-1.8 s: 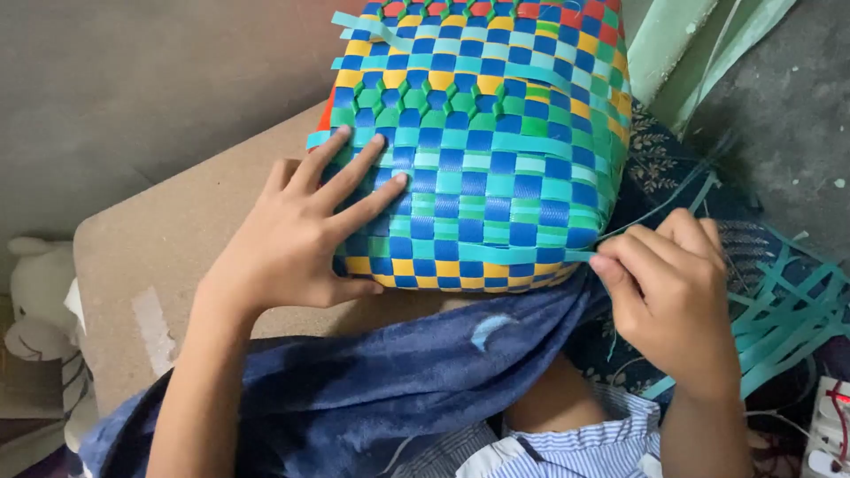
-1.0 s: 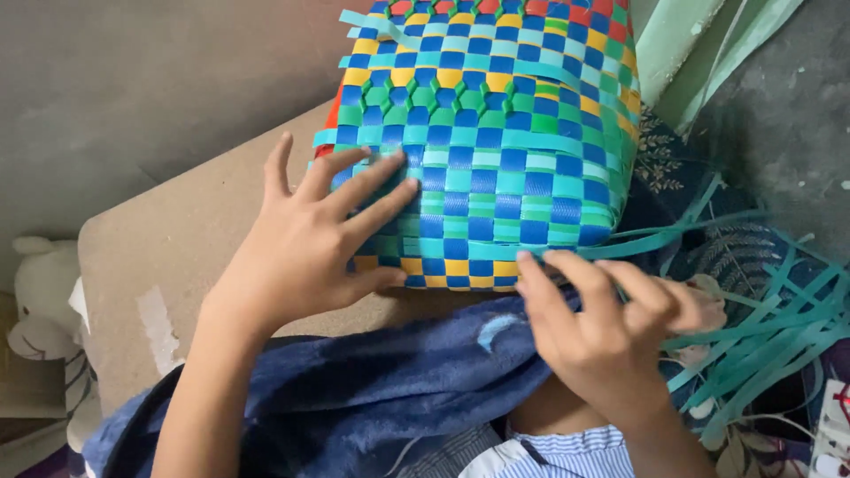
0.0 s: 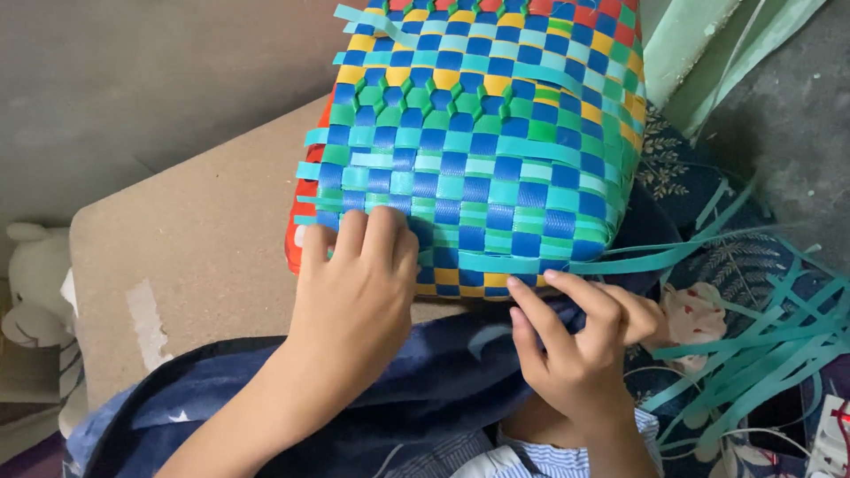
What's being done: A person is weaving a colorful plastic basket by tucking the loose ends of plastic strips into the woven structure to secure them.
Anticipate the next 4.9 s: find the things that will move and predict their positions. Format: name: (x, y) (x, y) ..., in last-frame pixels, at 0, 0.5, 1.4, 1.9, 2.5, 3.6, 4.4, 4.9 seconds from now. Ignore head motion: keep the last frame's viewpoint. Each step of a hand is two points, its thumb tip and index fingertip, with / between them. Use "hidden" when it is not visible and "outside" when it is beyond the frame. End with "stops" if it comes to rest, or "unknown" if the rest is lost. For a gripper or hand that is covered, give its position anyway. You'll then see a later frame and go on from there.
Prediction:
colorful woven plastic basket: (478, 143) (479, 143) (493, 138) (493, 136) (469, 138) (435, 153) stops
long teal plastic strip: (622, 267) (622, 267) (649, 264) (655, 268) (617, 265) (570, 268) (565, 279) (559, 280)
left hand: (396, 258)/(394, 240) (386, 259)/(389, 253) (420, 274)/(405, 241) (417, 273)/(407, 267) (343, 283)/(333, 283) (305, 183)/(288, 145) (297, 174)/(307, 148) (297, 174)/(306, 148)
right hand: (518, 303)/(511, 282) (520, 309)/(515, 288) (529, 320)/(527, 292) (417, 302)/(454, 203) (431, 295)/(443, 213) (417, 279)/(434, 287) (404, 279)/(427, 281) (378, 280)/(411, 284)

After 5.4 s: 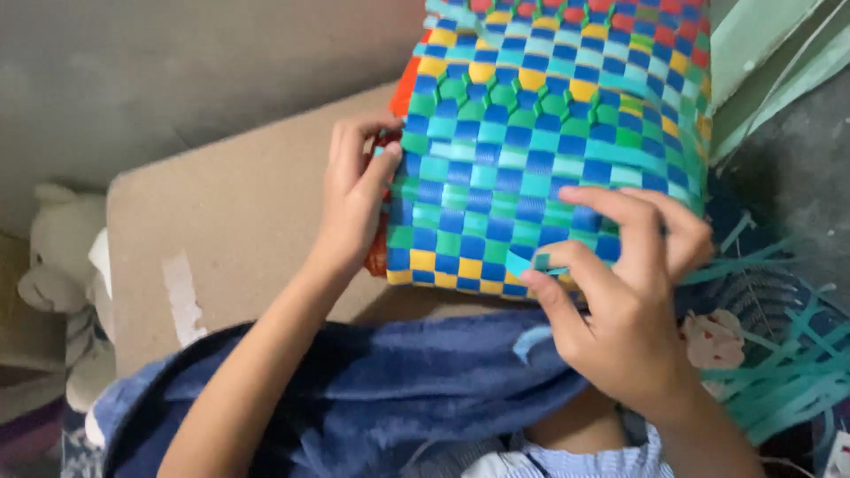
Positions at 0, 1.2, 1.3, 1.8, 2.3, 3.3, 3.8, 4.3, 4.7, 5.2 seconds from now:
colorful woven plastic basket: (547, 143) (537, 133) (540, 135) (546, 136) (531, 137) (544, 140) (543, 143) (542, 140) (536, 141) (543, 129)
long teal plastic strip: (711, 272) (689, 259) (689, 259) (684, 278) (723, 291) (674, 272) (643, 269) (671, 266) (672, 296) (796, 309)
left hand: (393, 154)/(398, 128) (530, 271)/(536, 172) (528, 274)/(536, 177) (567, 282)/(549, 196) (502, 277)/(580, 289) (537, 300)/(596, 290) (536, 295)/(600, 292) (523, 278)/(584, 289) (504, 277)/(572, 291) (535, 296)/(591, 292)
right hand: (525, 276)/(548, 278) (703, 292)/(728, 313) (676, 300)/(655, 294) (643, 279)/(696, 254) (748, 293)/(772, 320) (606, 273)/(618, 229) (637, 258)/(655, 270) (641, 282)/(696, 253) (681, 301)/(708, 308) outside

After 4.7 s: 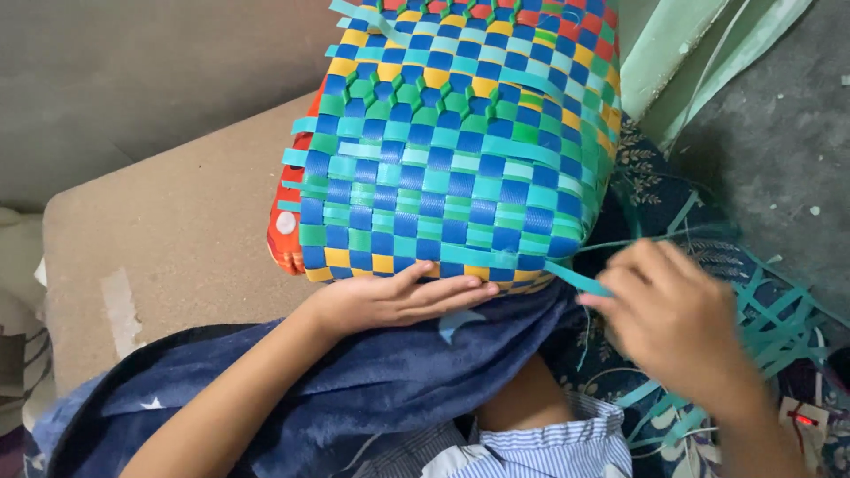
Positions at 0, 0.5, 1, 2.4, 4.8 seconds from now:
colorful woven plastic basket: (461, 142) (464, 130) (497, 131) stops
long teal plastic strip: (591, 285) (724, 294) (508, 346) (56, 279) hidden
left hand: (432, 275)/(493, 286) (455, 292)/(505, 285) (490, 330)/(502, 304) outside unknown
right hand: (596, 290)/(620, 296) (798, 356)/(807, 365) (560, 378)/(564, 366) (755, 354)/(708, 355) unknown

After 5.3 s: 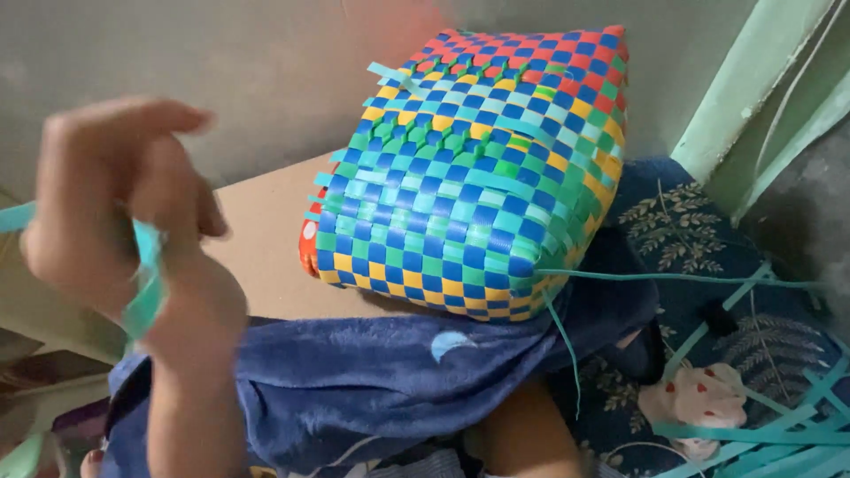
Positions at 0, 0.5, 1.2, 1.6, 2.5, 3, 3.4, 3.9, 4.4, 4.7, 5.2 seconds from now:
long teal plastic strip: (146, 259) (290, 194) (474, 256) (427, 283) (552, 302) (532, 268) (500, 241) (527, 261) (578, 298) (587, 303) (564, 288)
left hand: (154, 156)/(189, 129) (221, 145)/(298, 142) (312, 130)/(386, 179) (284, 99)/(334, 164) (429, 172)/(428, 216) (438, 146)/(410, 149) (455, 157)/(483, 208) (499, 227)/(486, 238) (494, 225)/(498, 219) (455, 155)/(459, 123) (459, 159)/(473, 126)

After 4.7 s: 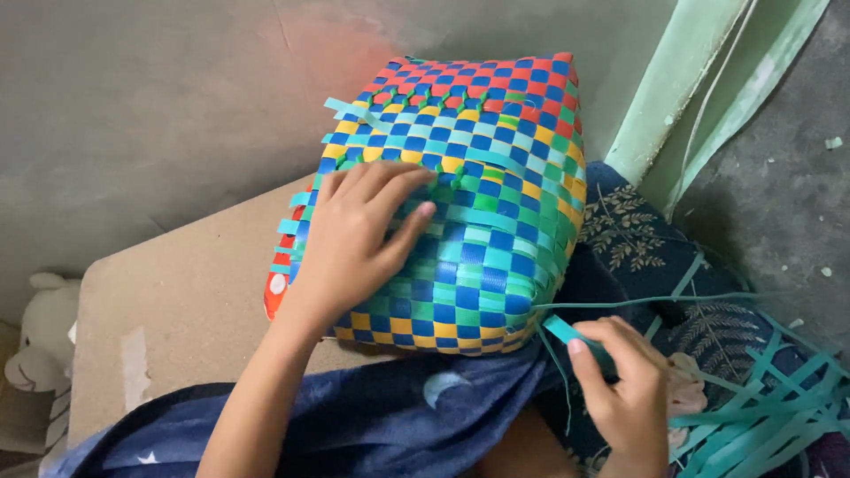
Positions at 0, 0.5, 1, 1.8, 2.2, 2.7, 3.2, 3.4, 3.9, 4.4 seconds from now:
colorful woven plastic basket: (448, 202) (442, 202) (432, 202) (425, 202) (427, 198) (429, 198) (437, 195) (437, 194) (435, 193) (427, 195)
long teal plastic strip: (574, 339) (552, 328) (528, 323) (507, 320) (512, 328) (548, 322) (527, 329) (516, 323) (514, 320) (512, 315)
right hand: (573, 346)/(572, 337) (548, 329)/(556, 324) (527, 326)/(532, 324) (512, 322)/(526, 338) (527, 325)/(524, 330) (534, 332)/(564, 320) (525, 337)/(534, 321) (525, 332)/(525, 319) (540, 323)/(528, 327) (542, 329)/(531, 309)

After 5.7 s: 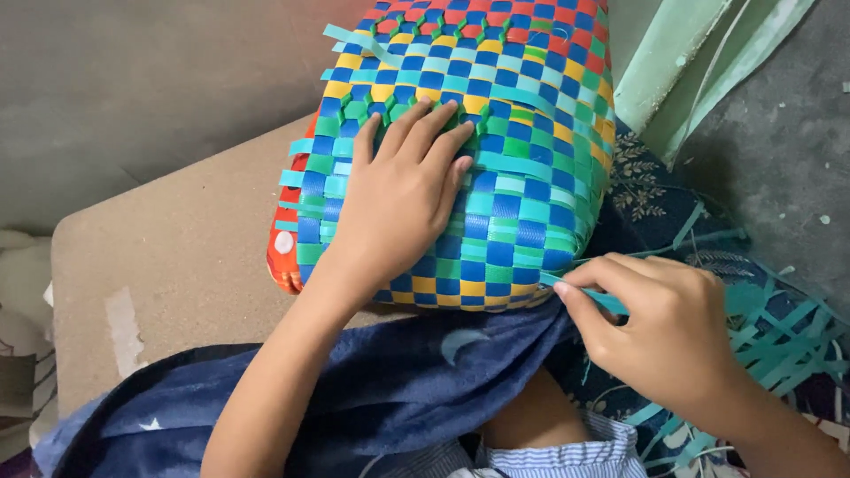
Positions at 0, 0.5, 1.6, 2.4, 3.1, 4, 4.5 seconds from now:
long teal plastic strip: (604, 300) (611, 302) (600, 305) (594, 299) (576, 286) (557, 283) (549, 282)
right hand: (575, 288)/(580, 291) (567, 292)/(571, 293) (562, 288)/(569, 294) (570, 278)/(576, 285) (577, 295)/(587, 291) (571, 285)/(571, 281) (595, 295)/(574, 286)

